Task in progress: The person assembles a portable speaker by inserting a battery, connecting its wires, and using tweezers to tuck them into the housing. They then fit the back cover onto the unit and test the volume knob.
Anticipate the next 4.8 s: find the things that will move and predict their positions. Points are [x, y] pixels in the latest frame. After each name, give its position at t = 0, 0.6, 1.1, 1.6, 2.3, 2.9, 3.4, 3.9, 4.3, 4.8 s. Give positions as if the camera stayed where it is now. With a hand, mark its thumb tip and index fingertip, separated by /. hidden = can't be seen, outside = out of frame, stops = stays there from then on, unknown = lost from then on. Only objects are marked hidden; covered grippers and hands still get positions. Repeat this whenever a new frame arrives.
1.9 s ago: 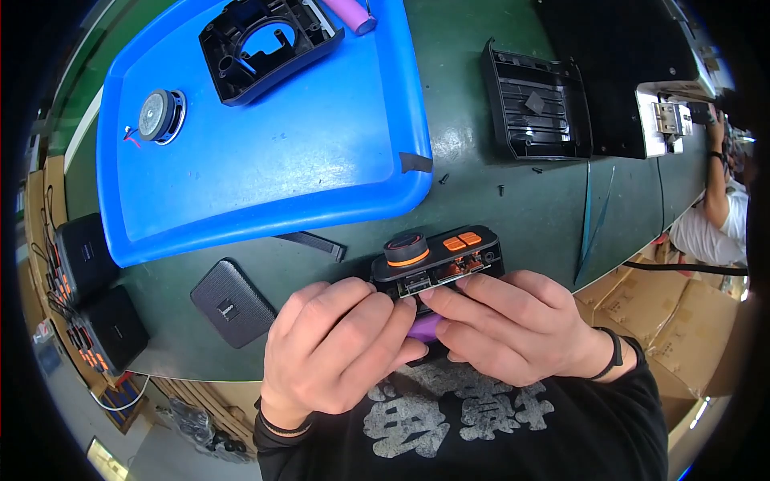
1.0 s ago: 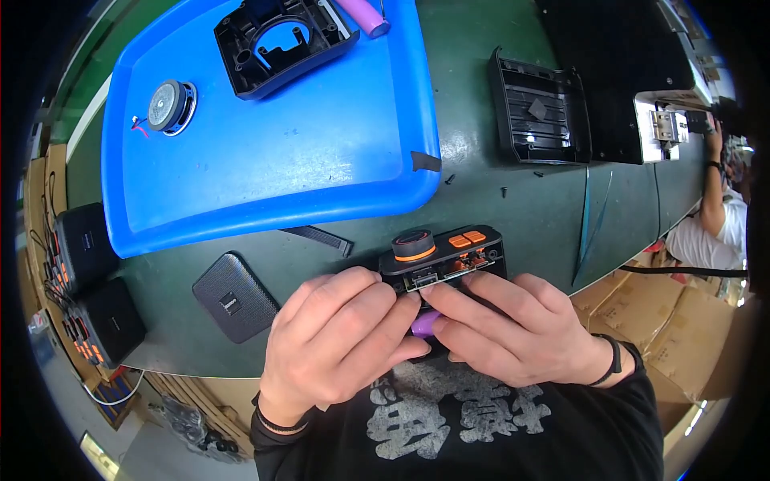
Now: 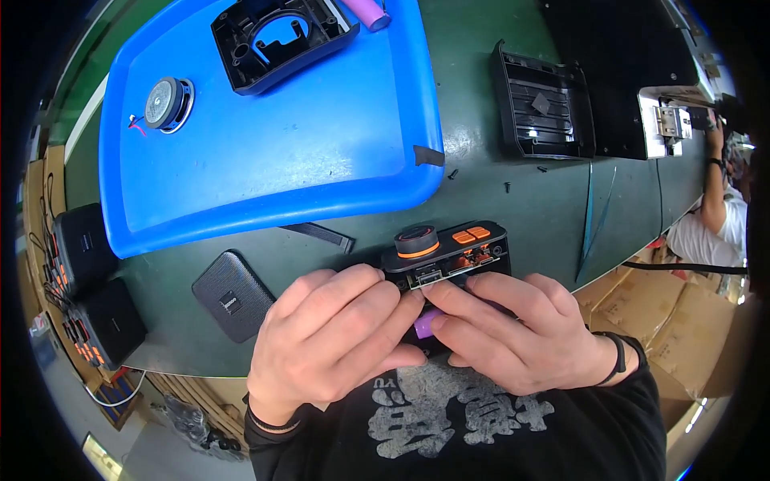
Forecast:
left hand: [419, 354]/[409, 298] [389, 339]/[411, 290] [398, 338]/[418, 289] [393, 339]/[408, 290] [401, 343]/[405, 292] [400, 345]/[407, 292] [400, 341]/[408, 292] [397, 335]/[404, 288] [394, 343]/[399, 294] [402, 343]/[406, 293]
right hand: [447, 347]/[443, 318] [466, 341]/[458, 310] [476, 330]/[466, 306] [459, 321]/[458, 286] [457, 319]/[459, 284] [461, 322]/[458, 286] [458, 320]/[458, 287] [450, 324]/[455, 282] [455, 324]/[457, 286] [448, 329]/[458, 294]

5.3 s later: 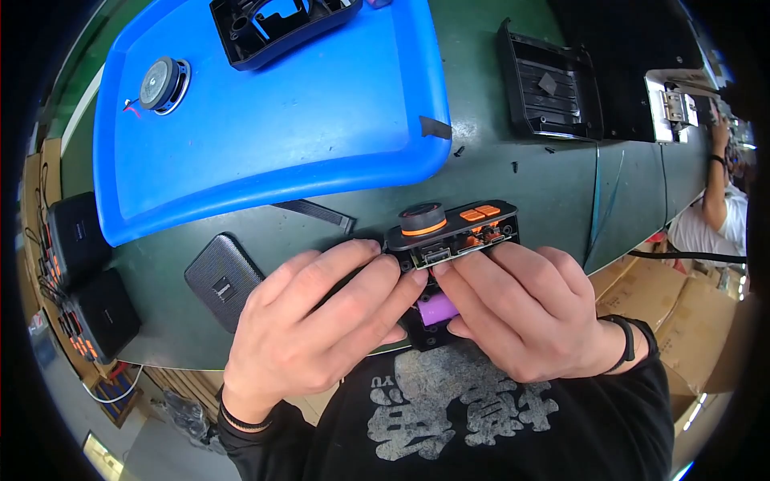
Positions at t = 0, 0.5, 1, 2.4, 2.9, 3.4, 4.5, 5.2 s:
left hand: [405, 330]/[411, 276] [408, 332]/[411, 275] [393, 316]/[395, 286] [370, 290]/[416, 267] [400, 285]/[395, 267] [405, 288]/[405, 273] [378, 310]/[407, 277] [377, 317]/[408, 276]
right hand: [453, 311]/[460, 273] [454, 313]/[463, 282] [453, 314]/[463, 280] [492, 297]/[489, 268] [491, 291]/[488, 257] [491, 291]/[491, 256] [476, 300]/[467, 290] [472, 311]/[469, 291]

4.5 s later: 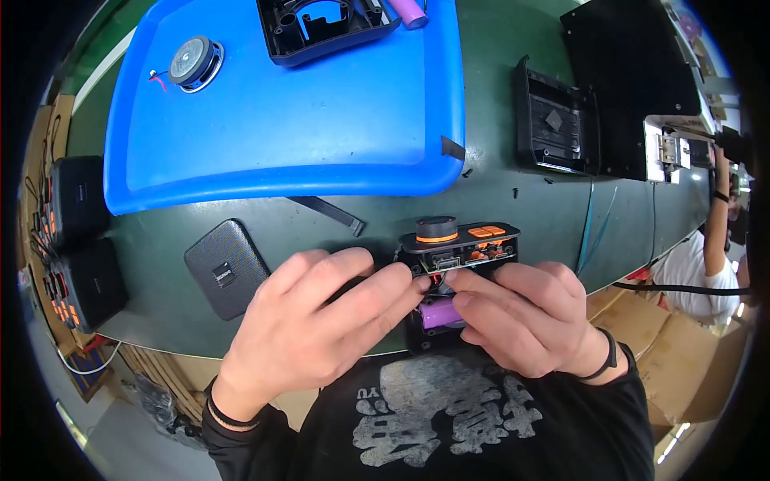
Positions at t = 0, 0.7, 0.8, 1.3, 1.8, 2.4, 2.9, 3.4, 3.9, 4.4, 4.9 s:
right hand: [471, 310]/[464, 299] [465, 320]/[465, 301] [471, 314]/[463, 303] [466, 315]/[459, 302] [472, 314]/[461, 302] [466, 317]/[465, 301] [469, 315]/[466, 298] [463, 321]/[464, 298] [459, 326]/[464, 295] [461, 328]/[467, 296] [616, 242]/[630, 229]

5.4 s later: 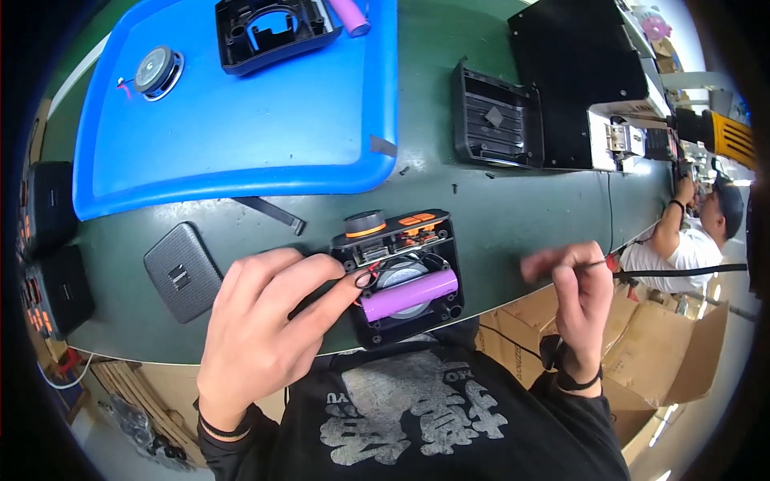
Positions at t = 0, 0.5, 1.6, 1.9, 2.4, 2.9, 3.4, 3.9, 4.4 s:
teal tweezers: [577, 266] [518, 328] [568, 320] [529, 324] [513, 305] [482, 300] [480, 302] [481, 301] [485, 296]
right hand: [549, 267]/[554, 269] [530, 368]/[501, 343] [566, 355]/[540, 327] [485, 370]/[481, 303] [447, 326]/[450, 300] [421, 312]/[428, 289] [434, 300]/[427, 289] [440, 296]/[422, 290] [435, 296]/[415, 295]

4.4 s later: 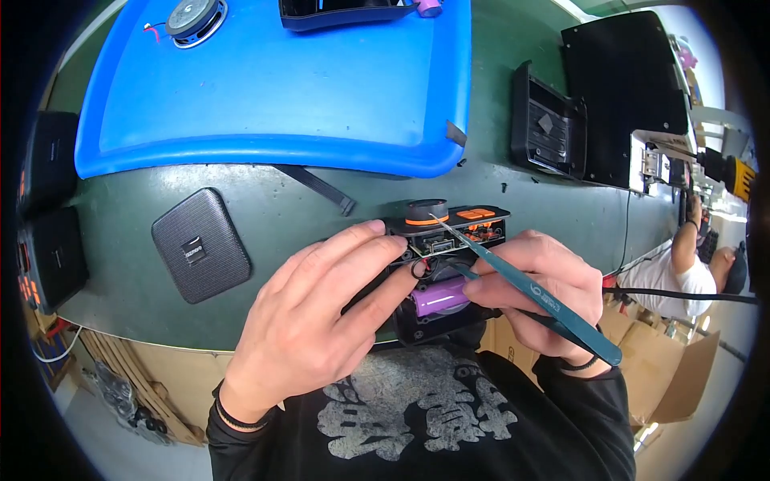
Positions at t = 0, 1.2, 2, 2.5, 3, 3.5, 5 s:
teal tweezers: [532, 296] [537, 286] [530, 292] [522, 288] [619, 320] [546, 275] [541, 218]
left hand: [357, 300]/[406, 275] [367, 295]/[406, 272] [343, 298]/[408, 268] [345, 300]/[406, 269] [348, 297]/[405, 269] [382, 289]/[392, 268] [393, 284]/[387, 268]
right hand: [483, 292]/[469, 290] [477, 290]/[460, 277] [462, 299]/[467, 277] [457, 299]/[462, 268] [537, 309]/[555, 286] [560, 263]/[559, 234] [455, 283]/[480, 257]

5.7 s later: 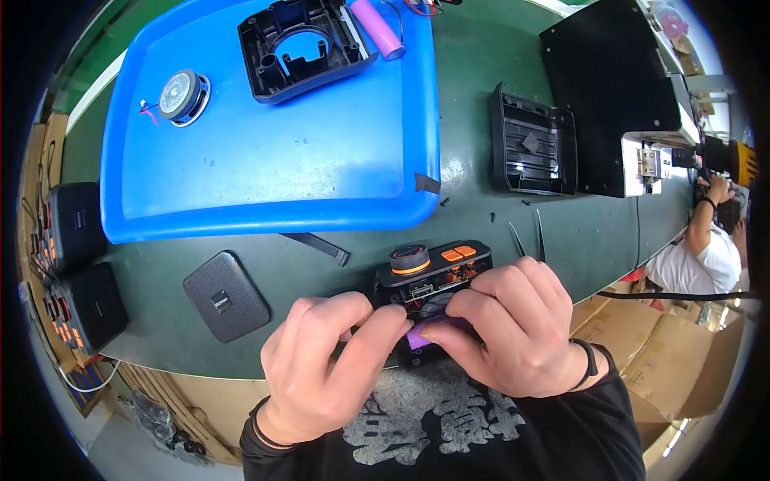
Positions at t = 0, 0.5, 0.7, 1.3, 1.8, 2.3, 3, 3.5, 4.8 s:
left hand: [368, 332]/[391, 300] [382, 329]/[400, 310] [385, 333]/[396, 313] [384, 335]/[398, 315] [389, 341]/[397, 317] [392, 341]/[403, 319] [394, 334]/[403, 319] [394, 337]/[403, 321] [378, 340]/[396, 309]
right hand: [430, 329]/[458, 304] [432, 334]/[454, 303] [431, 344]/[443, 301] [435, 346]/[435, 300] [429, 345]/[425, 302] [425, 352]/[427, 299] [429, 342]/[431, 297] [441, 332]/[437, 296] [429, 362]/[431, 303]

